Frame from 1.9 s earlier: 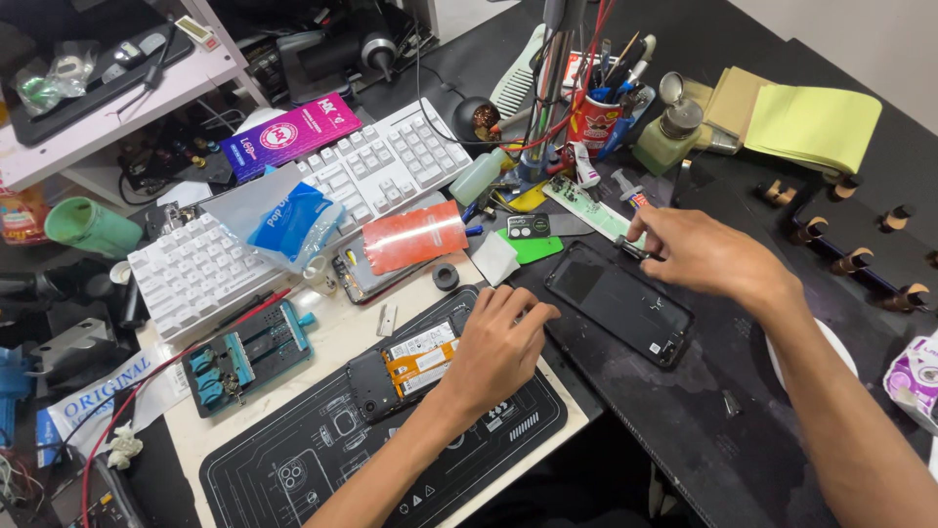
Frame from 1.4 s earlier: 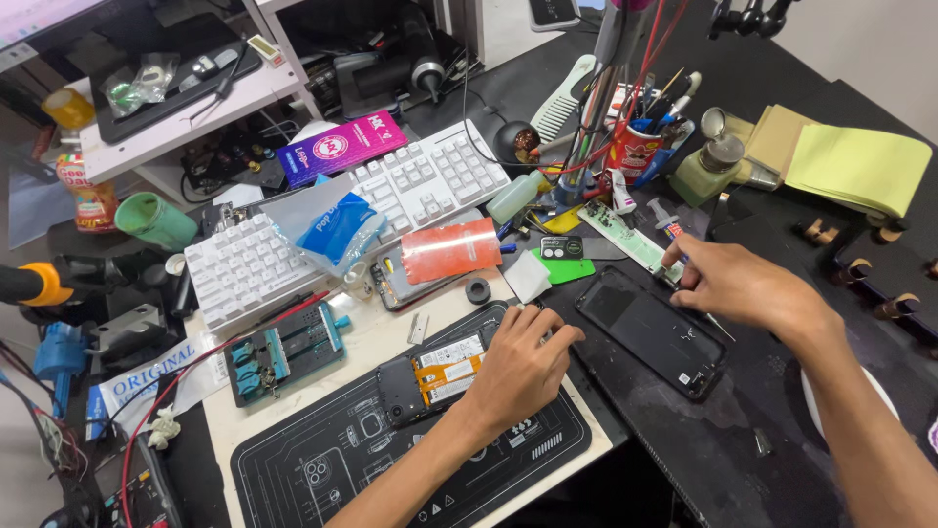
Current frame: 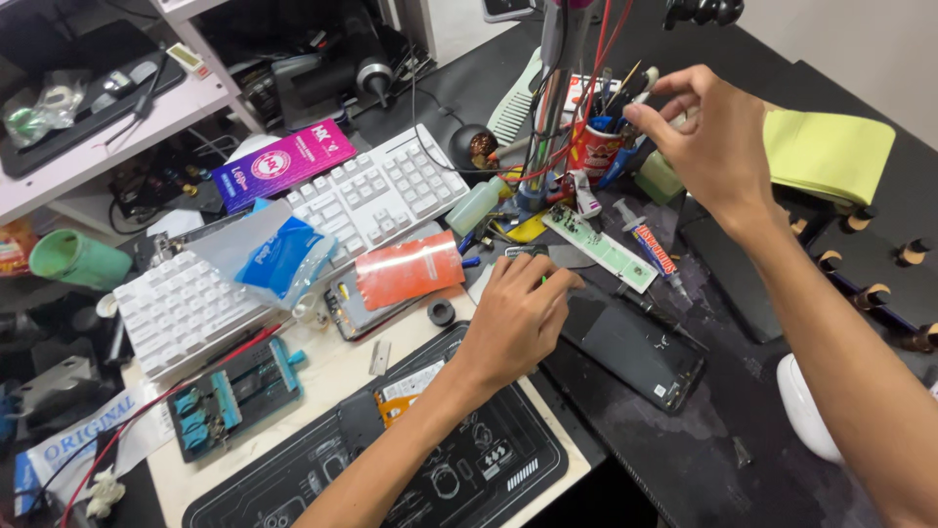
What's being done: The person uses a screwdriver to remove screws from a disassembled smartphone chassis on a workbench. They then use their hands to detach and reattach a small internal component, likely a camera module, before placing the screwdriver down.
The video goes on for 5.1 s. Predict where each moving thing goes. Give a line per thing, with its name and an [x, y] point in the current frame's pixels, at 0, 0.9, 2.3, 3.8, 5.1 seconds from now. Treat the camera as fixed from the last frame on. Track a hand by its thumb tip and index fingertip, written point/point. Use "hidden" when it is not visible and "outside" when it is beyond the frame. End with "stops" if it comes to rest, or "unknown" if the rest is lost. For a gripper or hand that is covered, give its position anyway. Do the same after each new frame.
opened smartphone chassis with battery: [403, 399] [403, 399] [403, 399] [437, 399] [438, 394]
silver craft knife: hidden hidden [679, 115] [487, 361] [415, 391]
left hand: [563, 298]/[574, 285] [566, 277]/[581, 264] [465, 263]/[479, 247] [458, 440]/[443, 394] [453, 442]/[435, 406]
right hand: [631, 111]/[660, 90] [633, 133]/[633, 117] [712, 85]/[707, 76] [475, 396]/[468, 376] [468, 410]/[426, 386]

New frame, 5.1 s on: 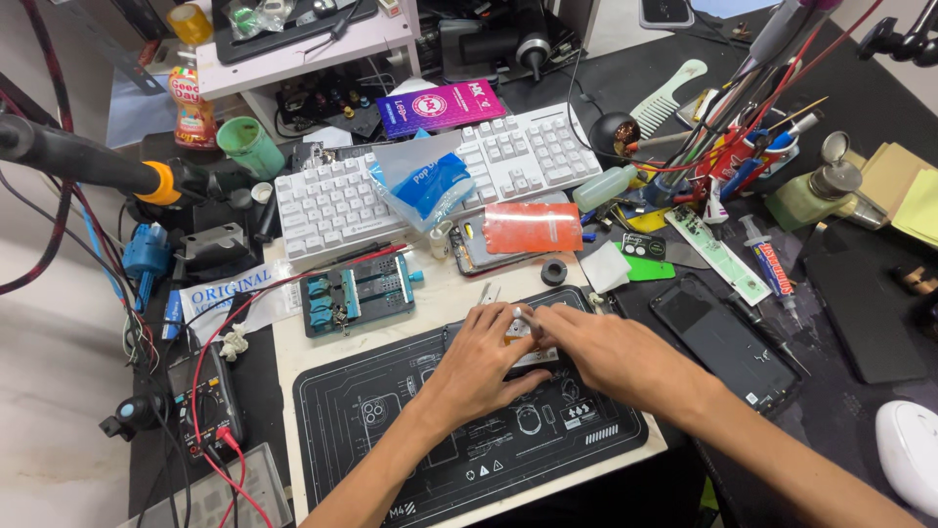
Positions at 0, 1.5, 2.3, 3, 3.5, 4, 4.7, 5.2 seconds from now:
silver craft knife: [528, 318] [599, 297] [587, 302] [566, 302] [488, 285] [489, 276] [499, 262] [497, 255]
left hand: [545, 377]/[536, 341] [540, 382]/[544, 337] [537, 381]/[543, 334] [538, 380]/[542, 335] [542, 378]/[541, 335] [541, 366]/[543, 333] [529, 345]/[526, 316] [502, 314]/[529, 282]
right hand: [573, 349]/[539, 317] [584, 321]/[575, 304] [582, 324]/[568, 306] [563, 324]/[557, 309] [527, 318]/[520, 298] [519, 305]/[513, 293] [527, 298]/[526, 289] [621, 252]/[605, 239]

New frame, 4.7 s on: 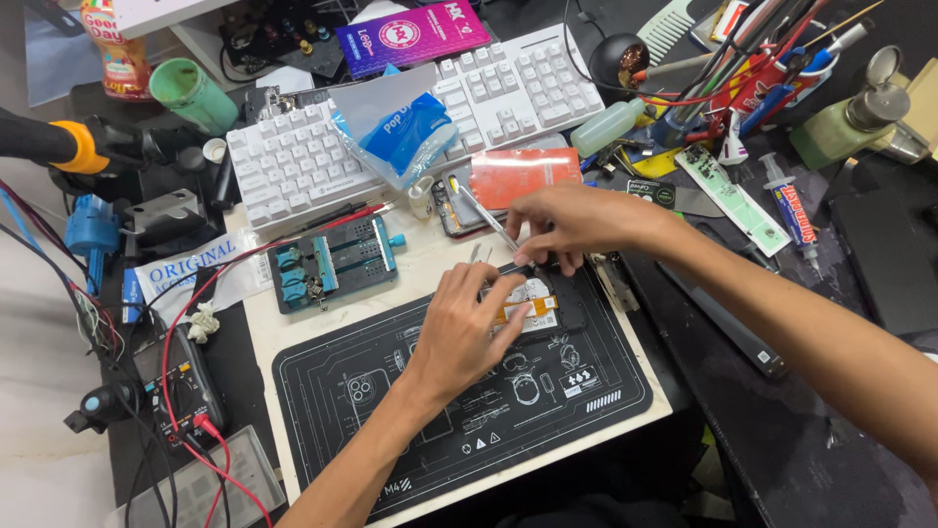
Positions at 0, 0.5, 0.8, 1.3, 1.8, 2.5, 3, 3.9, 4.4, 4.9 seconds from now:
silver craft knife: [488, 217] [485, 210] [483, 206] [463, 245] [462, 298] [462, 276] [462, 289] [472, 269] [481, 291] [478, 291]
left hand: [524, 309]/[520, 278] [494, 275]/[521, 239] [510, 268]/[526, 251] [511, 288]/[531, 256] [513, 312]/[515, 292] [520, 305]/[528, 282] [515, 312]/[520, 284] [527, 303]/[526, 285] [509, 310]/[531, 275] [500, 311]/[529, 279]
right hand: [520, 257]/[519, 245] [627, 202]/[608, 186] [697, 247]/[678, 227] [686, 282]/[669, 258] [625, 301]/[614, 275] [622, 300]/[615, 280] [587, 300]/[582, 273] stops

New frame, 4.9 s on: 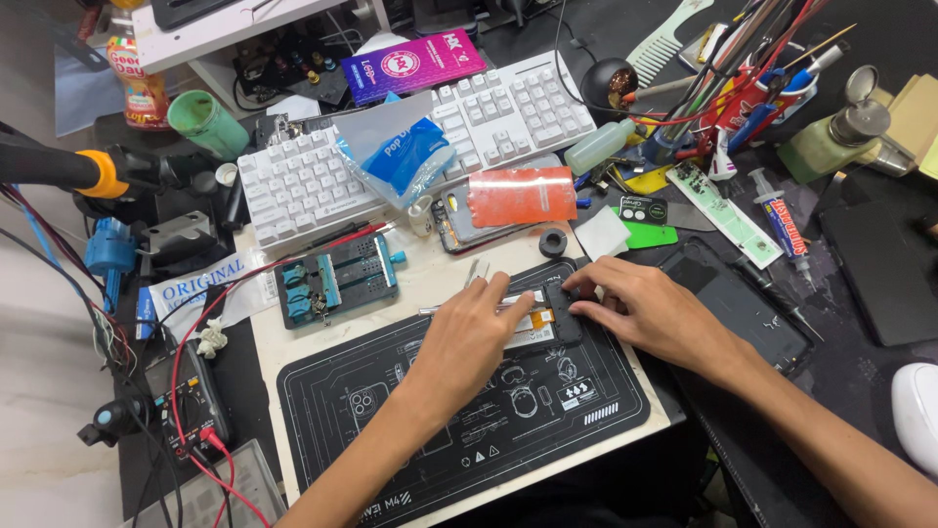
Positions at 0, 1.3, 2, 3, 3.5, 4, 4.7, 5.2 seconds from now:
opened smartphone chassis with battery: [517, 321] [512, 322] [500, 319] [514, 319] [529, 324] [519, 357] stops
silver craft knife: [476, 305] [468, 308] hidden [662, 251] [666, 249] [673, 244] [623, 298] [616, 303]
small black phone speaker cover: [564, 311] [564, 311] [564, 311] [564, 311] [568, 317] [526, 283] [512, 292] [511, 295]
left hand: [497, 324]/[525, 292] [495, 322]/[526, 295] [560, 338]/[574, 309] [519, 351]/[520, 274] [541, 334]/[523, 321] [513, 305]/[548, 299] [504, 317]/[538, 273] [506, 311]/[539, 277]
right hand: [575, 313]/[571, 286] [573, 314]/[567, 284] [589, 331]/[577, 301] [627, 288]/[631, 264] [627, 285]/[630, 262] [631, 279]/[629, 257] [567, 311]/[575, 291] [565, 315]/[573, 296]

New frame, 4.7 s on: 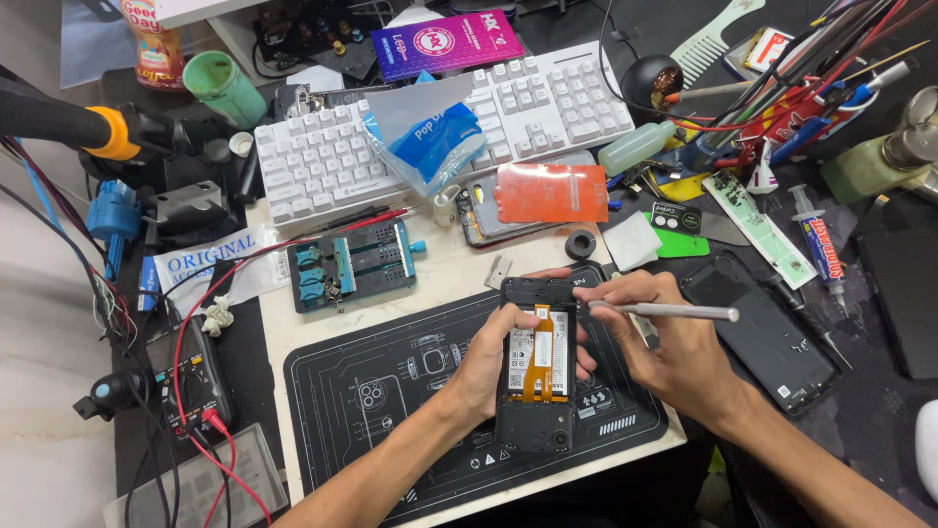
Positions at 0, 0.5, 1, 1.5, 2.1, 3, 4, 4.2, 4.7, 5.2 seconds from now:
silver craft knife: [663, 309] [656, 316] [645, 347] [619, 440] [630, 448] outside [862, 230] [846, 248] [815, 289] [815, 289]
small black phone speaker cover: [538, 290] [537, 293] [537, 290] [536, 285] [539, 286] [786, 290] [716, 298] stops
left hand: [531, 317]/[568, 273] [533, 312]/[568, 278] [542, 306]/[568, 278] [537, 304]/[563, 273] [538, 305]/[567, 283] [542, 311]/[569, 278] [546, 315]/[575, 281] [546, 316]/[574, 281] [506, 275]/[577, 288] [496, 277]/[569, 302]
right hand: [599, 316]/[611, 297] [595, 321]/[607, 302] [588, 327]/[588, 308] [591, 351]/[584, 348] [585, 350]/[587, 352] [828, 265]/[833, 260] [826, 264]/[837, 244] [826, 284]/[843, 269] [792, 282]/[817, 263] [539, 318]/[544, 299]

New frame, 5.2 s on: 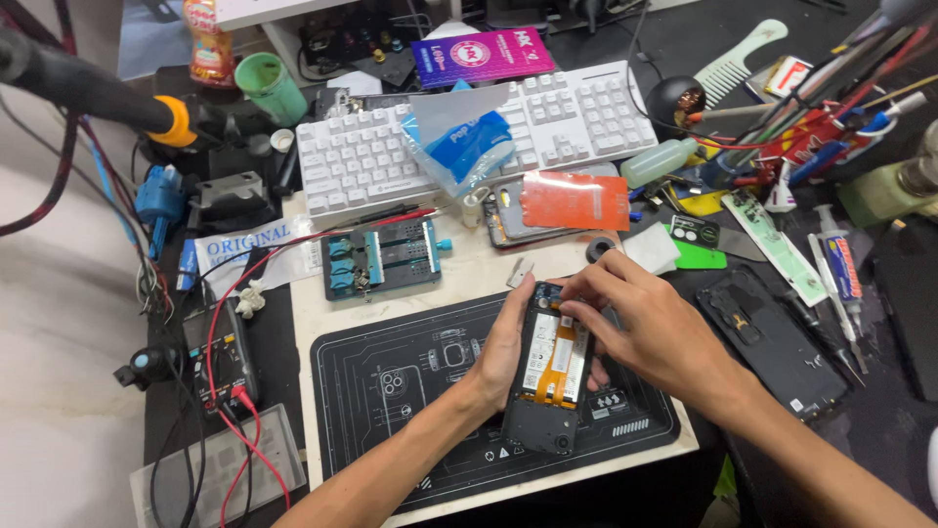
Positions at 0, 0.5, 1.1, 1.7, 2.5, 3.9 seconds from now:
small blue circuit board: [551, 296] [550, 296] [554, 295] [558, 295] [554, 293] [567, 254]
left hand: [527, 273]/[595, 302] [528, 276]/[594, 311] [533, 278]/[601, 323] [537, 277]/[601, 326] [527, 275]/[596, 325] [600, 348]/[603, 332]
right hand: [568, 314]/[573, 297] [564, 311]/[569, 298] [565, 313]/[580, 299] [567, 312]/[583, 301] [570, 303]/[575, 287] [756, 266]/[755, 249]

